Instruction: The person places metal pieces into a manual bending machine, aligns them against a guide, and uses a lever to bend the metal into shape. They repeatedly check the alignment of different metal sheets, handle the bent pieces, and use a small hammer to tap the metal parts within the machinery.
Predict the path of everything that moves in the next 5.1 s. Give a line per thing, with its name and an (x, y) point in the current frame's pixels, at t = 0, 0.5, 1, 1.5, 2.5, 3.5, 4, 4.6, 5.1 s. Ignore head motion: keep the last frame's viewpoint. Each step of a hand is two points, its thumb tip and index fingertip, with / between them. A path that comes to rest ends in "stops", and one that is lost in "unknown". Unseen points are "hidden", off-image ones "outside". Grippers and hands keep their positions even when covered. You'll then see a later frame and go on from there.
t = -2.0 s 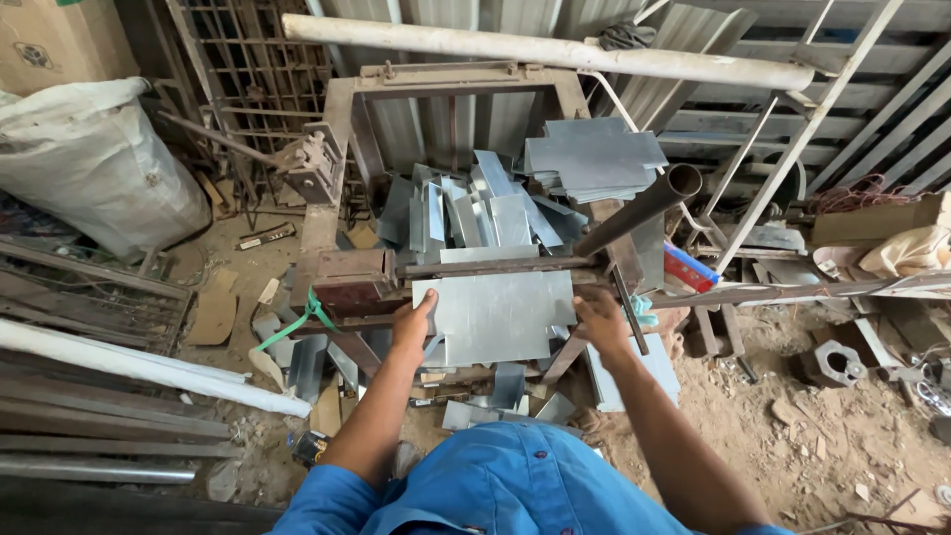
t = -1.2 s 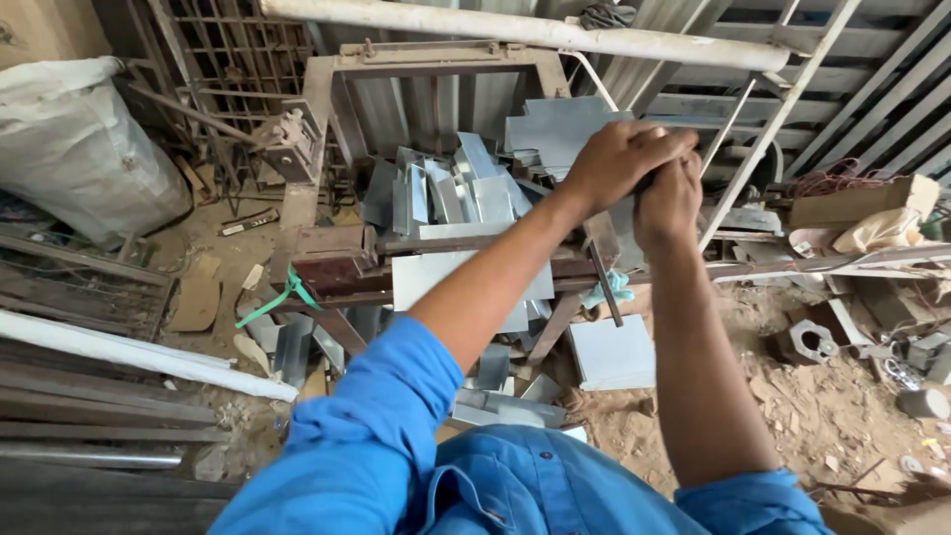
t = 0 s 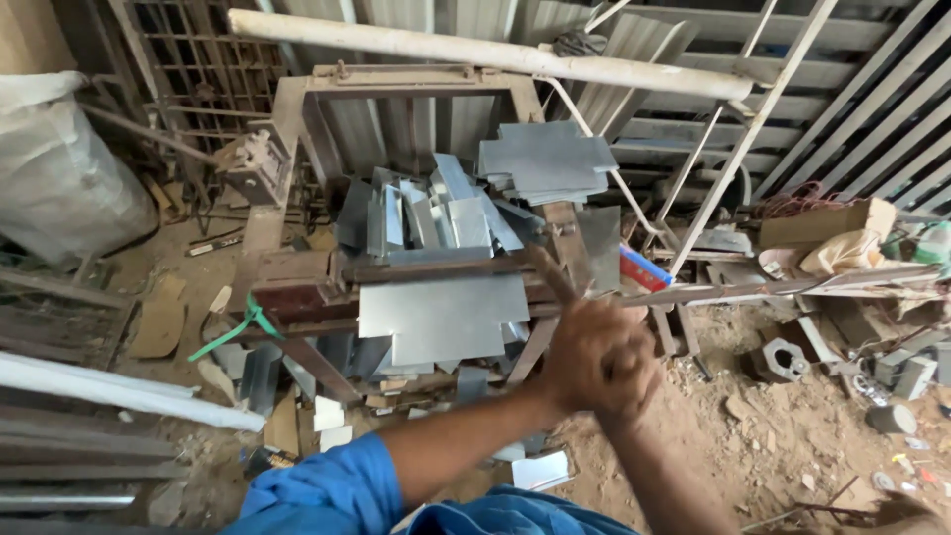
notched metal sheet: (443, 314) (443, 314) (443, 314) (449, 301) (460, 248) (447, 243) (447, 243) (447, 243) (447, 335)
rusty pipe lever: (572, 302) (563, 344) (561, 335) (555, 323) (572, 159) (554, 151) stops
left hand: (639, 369)/(634, 343) (605, 471)/(616, 452) (580, 449)/(610, 413) (467, 355)/(469, 300) (471, 232)/(461, 218) (641, 406)/(665, 373) unknown
right hand: (596, 349)/(596, 350) (559, 442)/(557, 435) (581, 447)/(573, 429) (542, 394)/(570, 340) (605, 233)/(596, 215) (514, 267)/(518, 261) (511, 266)/(517, 261) (511, 263)/(514, 257) (528, 351)/(525, 337)

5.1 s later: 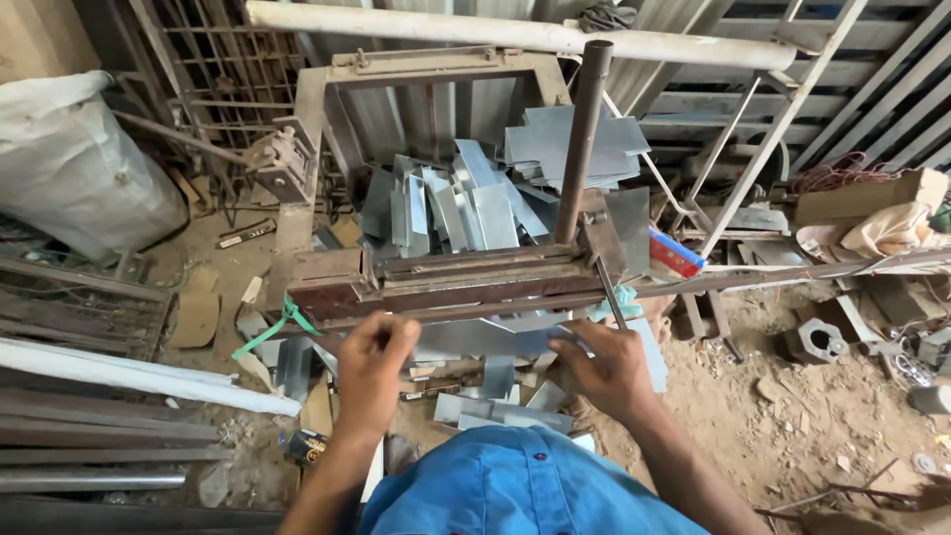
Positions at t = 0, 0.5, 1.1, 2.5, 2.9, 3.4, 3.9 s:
notched metal sheet: (483, 336) (475, 269) (473, 271) (480, 333) (489, 313) (497, 302) (484, 289)
left hand: (416, 329)/(414, 344) (447, 321)/(468, 325) (468, 331)/(476, 334) (421, 357)/(428, 357) (430, 328)/(437, 330) (442, 313)/(446, 322) (427, 282)/(429, 283)
right hand: (560, 344)/(556, 329) (500, 334)/(478, 315) (534, 358)/(537, 352) (555, 297)/(535, 296) (566, 288)/(550, 288) (573, 272)/(561, 271) (539, 314)/(559, 280)

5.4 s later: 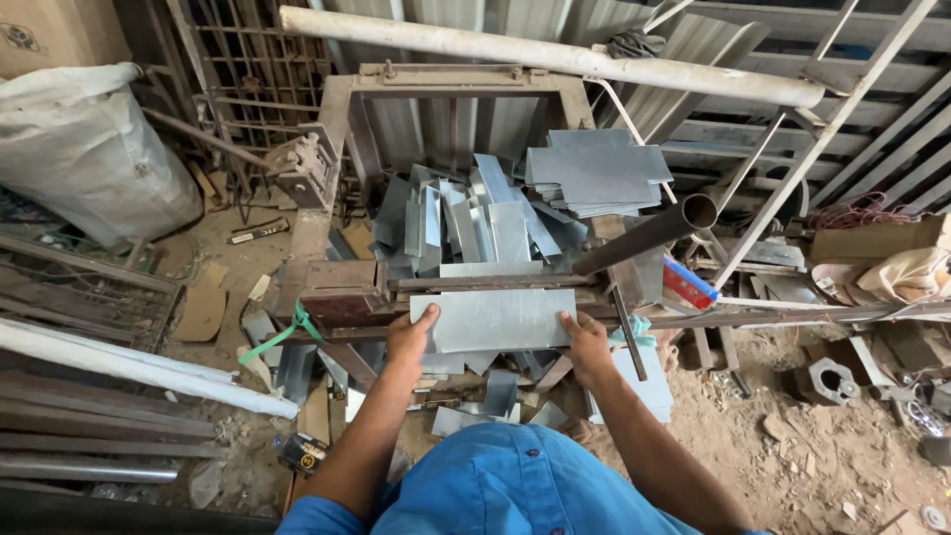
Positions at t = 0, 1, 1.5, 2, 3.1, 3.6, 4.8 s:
notched metal sheet: (492, 312) (492, 315) (493, 314) (493, 312) (494, 313) (499, 371) (463, 380)
left hand: (435, 307)/(434, 308) (437, 308)/(436, 310) (438, 306)/(436, 308) (437, 307)/(435, 307) (439, 308)/(437, 309) (434, 363)/(443, 367) (483, 359)/(508, 355)
right hand: (563, 312)/(554, 313) (562, 306)/(556, 305) (563, 307)/(555, 305) (562, 307)/(555, 307) (562, 308)/(556, 309) (571, 373)/(559, 372) (532, 373)/(507, 376)

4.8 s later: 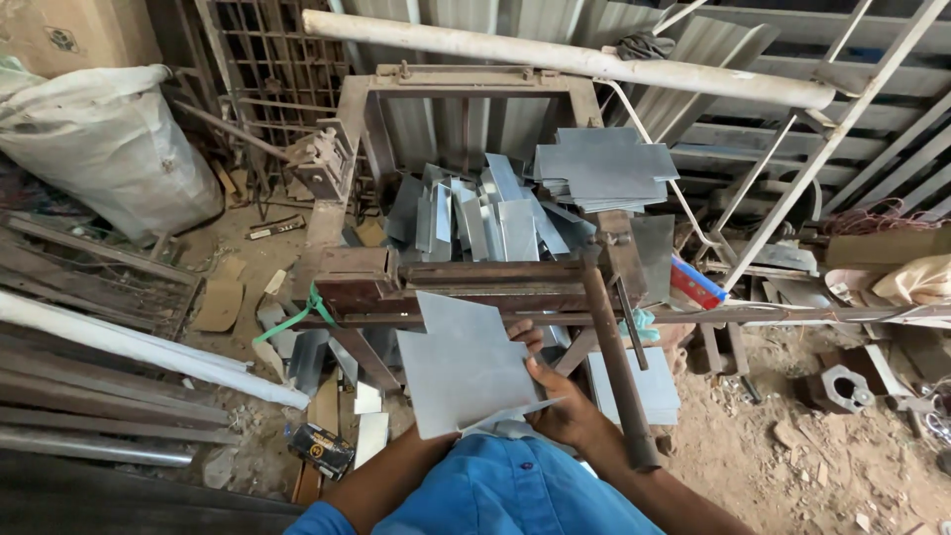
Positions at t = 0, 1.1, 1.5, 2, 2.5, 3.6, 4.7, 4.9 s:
notched metal sheet: (467, 364) (427, 332) (425, 329) (399, 357) (410, 360) (480, 350) (507, 359) (512, 361)
rusty pipe lever: (614, 357) (613, 163) stops
small hammer: (632, 324) (632, 324) (632, 324) (624, 303) (662, 305) (632, 352) (617, 367) (618, 367)
left hand: (486, 344)/(511, 341) (392, 337)/(413, 345) (387, 334)/(368, 356) (361, 359)/(339, 386) (373, 363)/(352, 392) (429, 337)/(415, 364) (458, 353)/(458, 372) (468, 357)/(472, 374)
right hand: (534, 359)/(510, 363) (592, 232)/(601, 200) (607, 294)/(622, 261) (622, 324)/(633, 305) (661, 353)/(663, 339) (626, 405)/(622, 386) (615, 420)/(610, 399) (613, 423)/(611, 402)

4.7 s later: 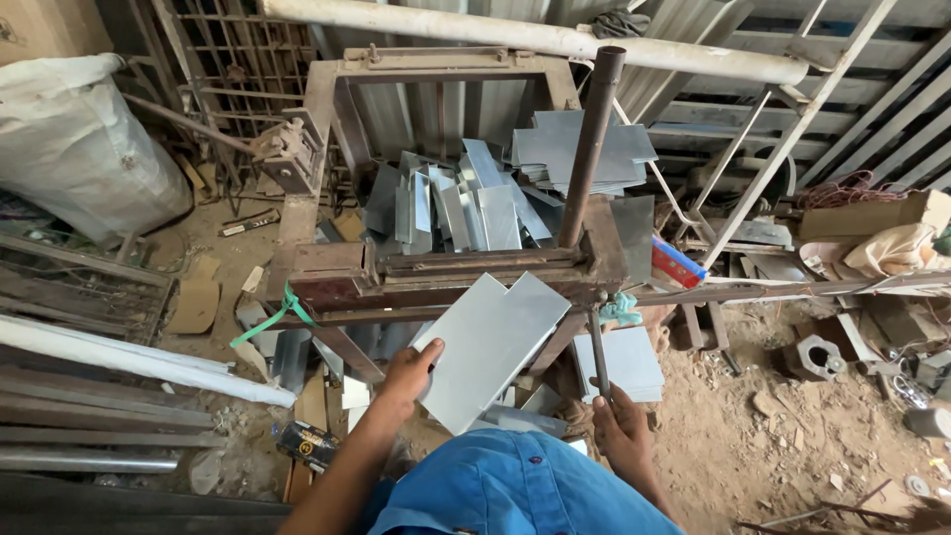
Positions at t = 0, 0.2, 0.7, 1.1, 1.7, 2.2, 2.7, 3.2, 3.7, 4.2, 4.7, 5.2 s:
notched metal sheet: (489, 345) (494, 347) (486, 346) (506, 355) (591, 301) (602, 298) (599, 290) (602, 288) (598, 285) (595, 286) stops
small hammer: (597, 348) (598, 348) (557, 328) (598, 341) (689, 347) (656, 305) (634, 262) (615, 266) (603, 268) (604, 262) (604, 267) (617, 257)
left hand: (439, 342)/(440, 360) (449, 345)/(455, 362) (450, 341)/(455, 346) (471, 353)/(480, 354) (569, 320)/(571, 328) (584, 331)/(594, 333) (587, 317)/(594, 317) (587, 319)/(593, 315) (584, 322)/(589, 318) (581, 319)/(591, 321) (580, 321)/(589, 322) (579, 325)/(589, 330)
right hand: (597, 400)/(592, 380) (596, 403)/(593, 382) (567, 383)/(561, 362) (593, 400)/(593, 375) (661, 407)/(665, 383) (652, 369)/(656, 336) (636, 325)/(644, 279) (622, 313)/(627, 274) (622, 319)/(622, 277) (621, 313)/(622, 270) (622, 311)/(622, 269) (640, 312)/(635, 270)

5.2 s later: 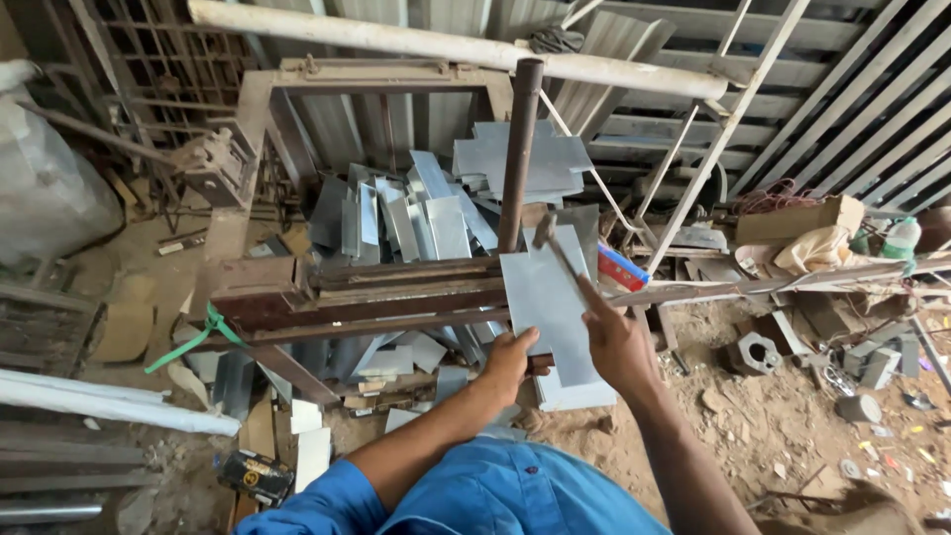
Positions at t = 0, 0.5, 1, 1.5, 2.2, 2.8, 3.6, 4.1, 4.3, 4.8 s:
notched metal sheet: (551, 300) (549, 302) (546, 304) (550, 299) (507, 286) (467, 259) (497, 266) (530, 365) (535, 361) (543, 329)
small hammer: (566, 265) (571, 264) (568, 261) (574, 267) (577, 287) (568, 284) (577, 294) (577, 294) (577, 294) hidden
left hand: (536, 332)/(546, 337) (535, 327)/(546, 332) (531, 329)/(542, 331) (532, 326)/(544, 328) (476, 341)/(491, 345) (435, 318)/(455, 325) (446, 305)/(456, 312) (509, 333)/(498, 333) (515, 276)/(515, 263) (509, 336)/(511, 348)
right hand: (590, 317)/(584, 277) (592, 314)/(590, 274) (585, 314)/(582, 274) (593, 314)/(598, 270) (587, 327)/(590, 303) (565, 321)/(590, 284) (580, 284)/(623, 235) (569, 342)/(592, 310) (586, 355)/(605, 343) (589, 340)/(598, 330)

